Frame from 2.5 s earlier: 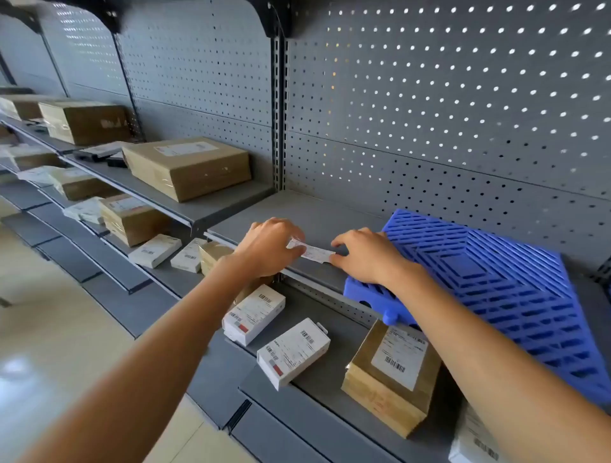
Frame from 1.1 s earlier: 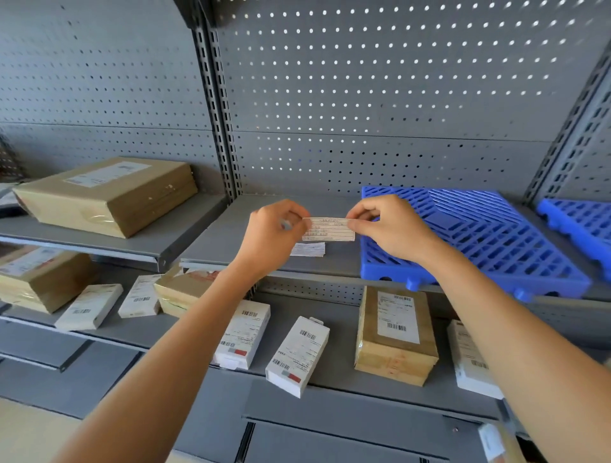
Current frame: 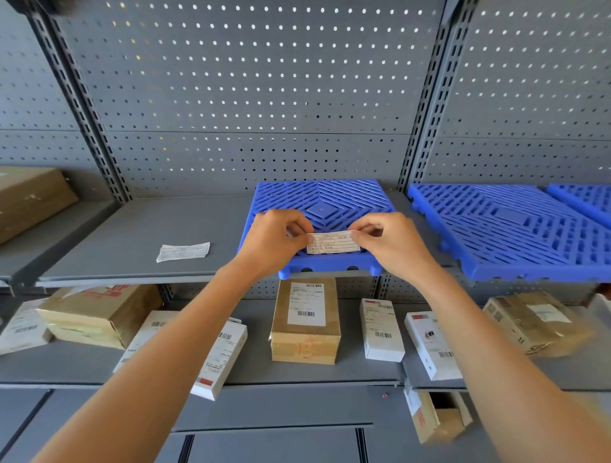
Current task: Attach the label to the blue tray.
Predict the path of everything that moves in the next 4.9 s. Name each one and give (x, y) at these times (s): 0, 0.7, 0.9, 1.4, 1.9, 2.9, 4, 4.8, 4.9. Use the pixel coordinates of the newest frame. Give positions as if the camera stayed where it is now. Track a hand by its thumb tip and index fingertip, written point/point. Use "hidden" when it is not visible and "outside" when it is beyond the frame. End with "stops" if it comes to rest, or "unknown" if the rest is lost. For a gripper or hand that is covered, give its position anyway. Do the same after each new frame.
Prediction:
white paper label: (183, 252) (183, 252) (183, 252) (183, 252) (176, 251) (176, 251) (265, 225) (542, 278) (559, 276)
left hand: (308, 238)/(309, 236) (292, 230)/(295, 228) (275, 226)/(278, 228) (179, 234)/(189, 235) (159, 247)/(163, 239) (163, 249)/(166, 235) (246, 216)/(252, 212) (485, 259)/(492, 257) (504, 257)/(511, 256)
right hand: (354, 233)/(349, 233) (351, 226)/(345, 232) (319, 222)/(317, 229) (225, 228)/(222, 220) (196, 246)/(206, 248) (201, 241)/(199, 243) (297, 213)/(292, 213) (552, 265)/(549, 264) (568, 265)/(565, 263)

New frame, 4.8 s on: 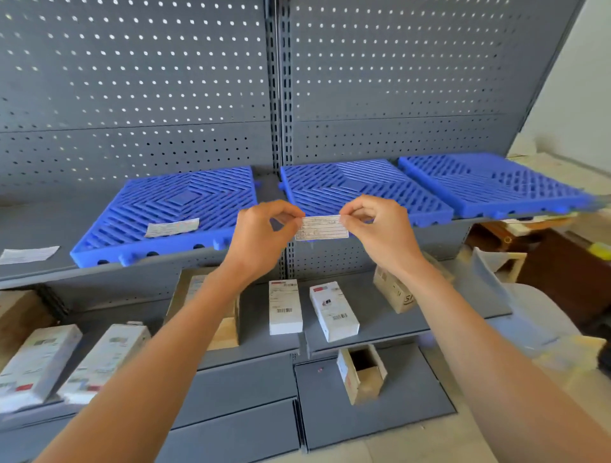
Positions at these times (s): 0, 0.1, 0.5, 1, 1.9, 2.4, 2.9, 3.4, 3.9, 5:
white paper label: (322, 228) (336, 225) (367, 207) (376, 206) stops
left hand: (295, 220)/(300, 218) (310, 217)/(315, 216) (344, 200)/(348, 199) (355, 202)/(358, 200) (353, 207)/(354, 207) (358, 212)/(360, 211) (359, 211)/(357, 208) (313, 207)/(307, 198) (180, 212)/(179, 202) outside
right hand: (345, 218)/(341, 218) (359, 216)/(355, 216) (388, 201)/(385, 201) (391, 198)/(390, 197) (388, 202)/(383, 207) (394, 200)/(395, 216) (396, 201)/(391, 212) (351, 200)/(342, 192) (222, 208)/(214, 189) (25, 249)/(27, 250)

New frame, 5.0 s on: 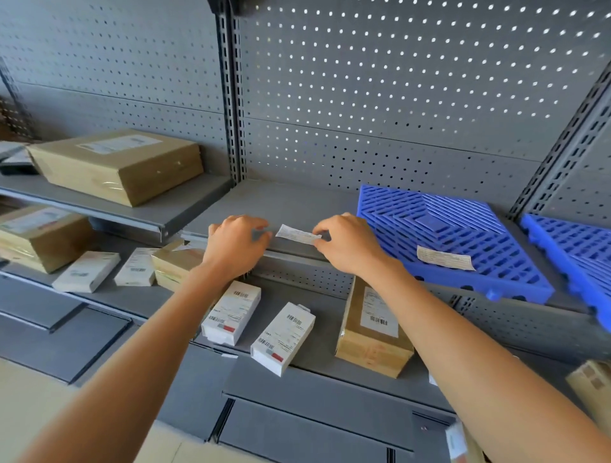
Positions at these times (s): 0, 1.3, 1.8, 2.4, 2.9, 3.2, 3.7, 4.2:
white paper label: (299, 235) (296, 237) (328, 226) (520, 268) outside outside outside outside
left hand: (268, 228)/(267, 221) (278, 231)/(279, 221) (302, 217)/(311, 218) (493, 251)/(498, 251) outside outside outside outside
right hand: (317, 236)/(312, 235) (317, 234)/(312, 227) (357, 222)/(347, 219) (568, 268)/(554, 260) outside outside outside outside

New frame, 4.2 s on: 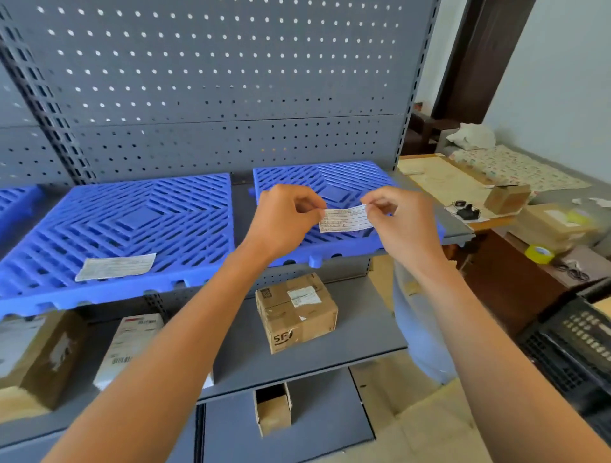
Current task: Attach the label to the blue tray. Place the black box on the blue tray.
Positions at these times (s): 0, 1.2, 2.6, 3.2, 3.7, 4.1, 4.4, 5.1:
white paper label: (346, 220) (432, 242) hidden hidden hidden hidden hidden hidden
left hand: (320, 210)/(323, 209) (328, 220)/(330, 221) outside unknown
right hand: (372, 206)/(362, 202) (375, 217)/(366, 215) outside unknown

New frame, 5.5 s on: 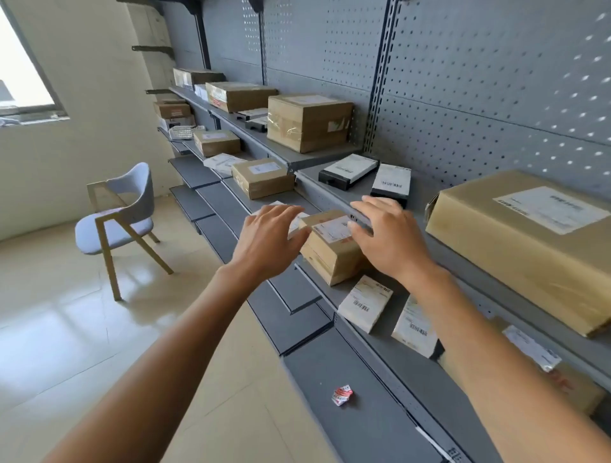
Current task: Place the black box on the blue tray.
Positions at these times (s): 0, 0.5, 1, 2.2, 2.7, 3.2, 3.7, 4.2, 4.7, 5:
black box with white shipping label: (348, 171) (348, 171) (347, 167) (336, 146) (436, 229) outside hidden hidden hidden hidden
black box with white shipping label: (391, 183) (391, 183) (385, 180) (390, 168) (590, 330) hidden hidden hidden hidden hidden
left hand: (311, 225)/(303, 205) (343, 181)/(340, 163) (350, 184)/(352, 175) (320, 183)/(329, 166) (394, 288)/(415, 260) outside unknown
right hand: (353, 220)/(355, 201) (371, 192)/(387, 183) (361, 193)/(388, 189) (357, 200)/(381, 183) (494, 385)/(560, 370) unknown

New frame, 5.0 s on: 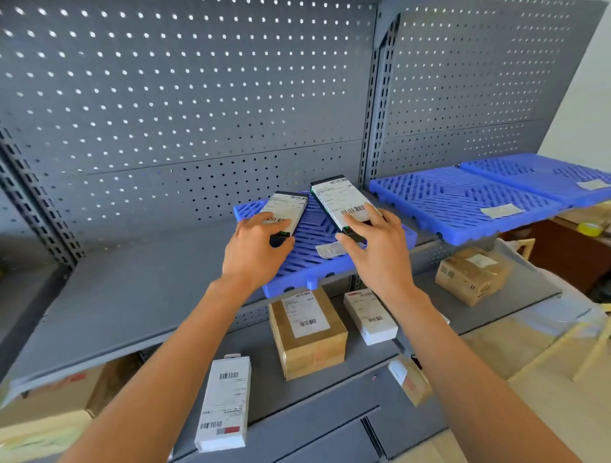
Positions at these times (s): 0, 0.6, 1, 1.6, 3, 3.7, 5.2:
left hand: (289, 236)/(287, 218) (282, 244)/(275, 225) (221, 272)/(217, 260) outside unknown
right hand: (341, 235)/(347, 219) (335, 236)/(339, 225) (289, 260)/(294, 242) outside unknown

